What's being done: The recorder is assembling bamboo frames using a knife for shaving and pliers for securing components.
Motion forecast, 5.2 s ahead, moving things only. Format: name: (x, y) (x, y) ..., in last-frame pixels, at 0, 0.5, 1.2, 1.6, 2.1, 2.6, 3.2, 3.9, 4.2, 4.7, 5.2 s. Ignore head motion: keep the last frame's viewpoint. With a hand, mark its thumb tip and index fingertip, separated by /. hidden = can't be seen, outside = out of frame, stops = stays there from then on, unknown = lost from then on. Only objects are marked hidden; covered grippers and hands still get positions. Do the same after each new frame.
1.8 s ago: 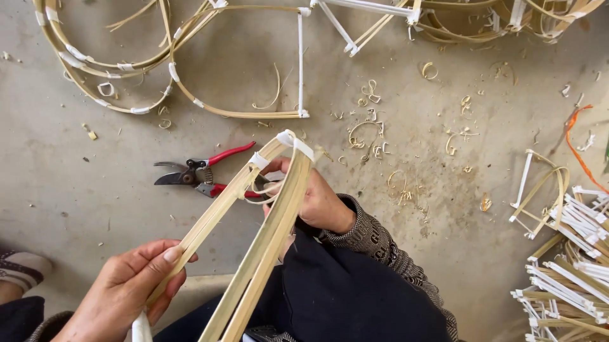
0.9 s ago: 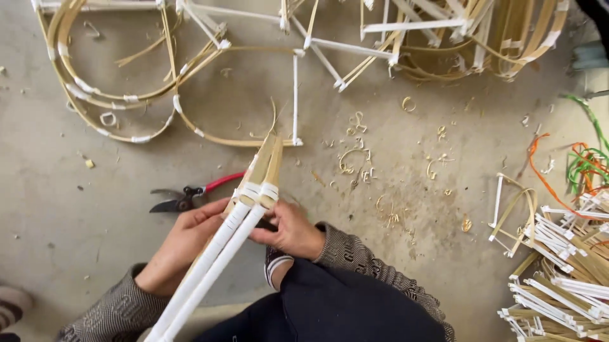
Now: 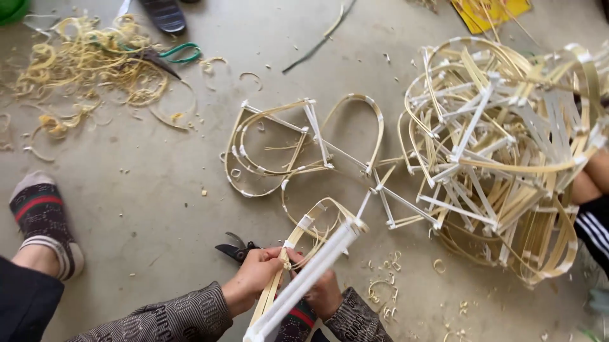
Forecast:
dark-bladed knife with wooden handle: (350, 264) (387, 251) (355, 297) (351, 301) (366, 276) (357, 282) (372, 284) stops
D-shaped bamboo frame: (300, 266) (285, 232) (350, 206) (352, 214) (326, 196) (282, 198) (374, 208) (425, 195) stops
D-shaped bamboo frame: (322, 204) (322, 204) (322, 204) (322, 204) (322, 204) (322, 204) (322, 204) (377, 215) (373, 225) (354, 222) (304, 258)
left hand: (285, 261)/(299, 259) (285, 265)/(293, 251) (294, 255)/(312, 276) (301, 272)/(313, 286) (271, 208)/(274, 190) (306, 219)/(316, 217) (296, 221)/(301, 211) (327, 241)/(336, 235) (319, 256)/(332, 251) (295, 208)/(308, 190) (292, 199)/(298, 186)
right hand: (291, 274)/(291, 252) (377, 252)/(386, 240) (356, 258)/(345, 242) (350, 260)/(337, 244) (359, 279)/(363, 249) (353, 269)/(359, 250) (393, 252)/(390, 242) (412, 245)/(410, 232) (374, 241)/(368, 229) (364, 298)/(375, 282) outside/(304, 332)

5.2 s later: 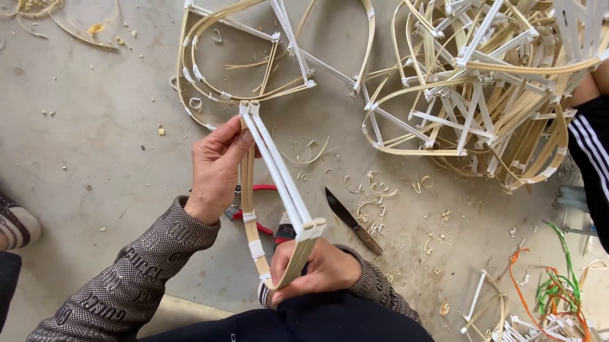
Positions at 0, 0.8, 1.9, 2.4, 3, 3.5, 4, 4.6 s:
D-shaped bamboo frame: (276, 204) (295, 170) (396, 102) stops
D-shaped bamboo frame: (335, 38) (335, 38) (335, 38) (286, 49) (346, 159) (342, 152) (380, 192) (374, 155)
D-shaped bamboo frame: (243, 52) (243, 52) (177, 75) (156, 103) (158, 112) stops
D-shaped bamboo frame: (238, 59) (238, 59) (179, 88) (155, 111) (162, 118) stops
left hand: (250, 135)/(255, 115) (253, 155)/(256, 114) (200, 129)/(209, 120) (170, 168)/(165, 154) (268, 147)/(260, 99) (258, 145)/(266, 125) (308, 227)/(321, 210) (282, 198)/(295, 167)
right hand: (280, 300)/(285, 285) (332, 196)/(325, 177) (359, 160)/(352, 149) (297, 117)/(291, 98) (446, 189)/(415, 189) (423, 197)/(406, 192) (387, 158)/(390, 139) (413, 159)/(401, 153)

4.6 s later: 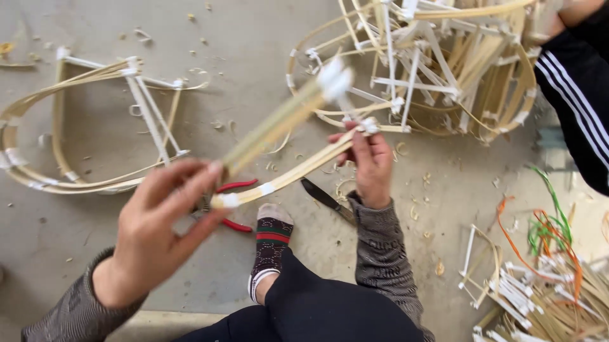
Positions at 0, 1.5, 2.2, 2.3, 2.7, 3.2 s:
red-handled pruning shears: (221, 202) (221, 202) (215, 216) (227, 219) (324, 181) (245, 203)
D-shaped bamboo frame: (295, 143) (203, 280) (156, 293) (148, 293) (171, 288) (182, 280)
left hand: (215, 207)/(215, 173) (226, 203)/(229, 173) (183, 196)/(196, 181) (184, 201)/(197, 187) (200, 211)/(212, 192) (202, 203)/(212, 184)
right hand: (359, 133)/(347, 128) (246, 203)/(238, 179) (220, 228)/(214, 198) (237, 236)/(228, 202) (291, 187)/(292, 166) (254, 217)/(243, 176)

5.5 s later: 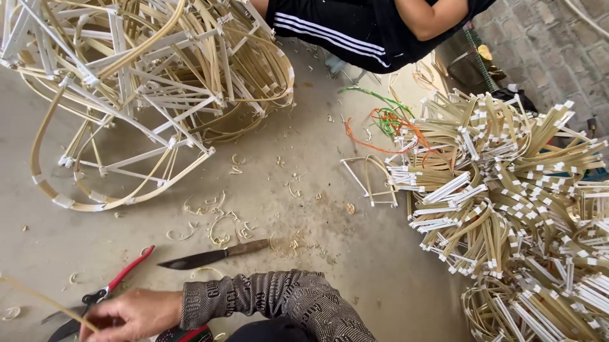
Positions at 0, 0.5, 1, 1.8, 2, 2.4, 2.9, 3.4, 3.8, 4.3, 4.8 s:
D-shaped bamboo frame: (43, 304) (96, 204) (150, 104) stops
D-shaped bamboo frame: hidden hidden outside outside outside outside outside outside outside outside (3, 249)
right hand: (97, 341)/(92, 338) (91, 193)/(75, 172) (68, 300)/(50, 299) (72, 293)/(44, 289) (73, 296)/(54, 295) (73, 301)/(60, 291) (103, 256)/(99, 270) outside outside (87, 306)/(75, 303) (122, 205)/(105, 210)

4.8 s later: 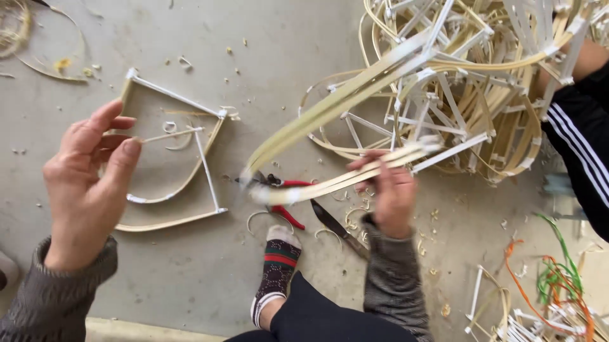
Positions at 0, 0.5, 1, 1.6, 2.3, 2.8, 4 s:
dark-bladed knife with wooden handle: (340, 231) (340, 231) (333, 222) (325, 212) (307, 244) (333, 218) (273, 251)
D-shaped bamboo frame: (343, 133) (328, 112) stops
D-shaped bamboo frame: (152, 181) (164, 197) (167, 197) (236, 240) (245, 266) (261, 195) (318, 244)
left hand: (135, 148)/(117, 104) (156, 146)/(166, 139) (208, 141)/(221, 131) (225, 189)/(231, 179) (250, 196)/(261, 198) (236, 226)/(250, 227) (232, 231)/(246, 230)
right hand: (384, 161)/(368, 153) (300, 188)/(288, 178) (280, 204)/(266, 190) (330, 202)/(334, 193) (297, 215)/(283, 199) (316, 177)/(309, 160) (266, 236)/(254, 218)

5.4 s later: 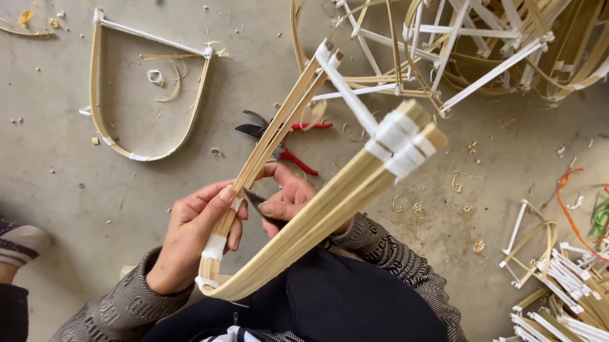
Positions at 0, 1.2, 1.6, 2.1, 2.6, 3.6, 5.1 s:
dark-bladed knife with wooden handle: (271, 214) (284, 205) (277, 216) (314, 211) (280, 221) (285, 214) (295, 230)
D-shaped bamboo frame: (304, 190) (296, 205) (302, 195) (261, 204) (303, 212) (265, 243) (233, 258)
left hand: (227, 194)/(248, 186) (227, 216)/(245, 208) (234, 199)/(251, 185) (218, 219)/(240, 205) (238, 202)/(255, 190) (202, 244)/(218, 229) (204, 247)/(215, 247)
right hand: (266, 205)/(254, 176) (274, 196)/(259, 179) (261, 203)/(252, 182) (294, 173)/(293, 153) (266, 208)/(256, 173) (273, 206)/(265, 189) (279, 212)/(257, 199)

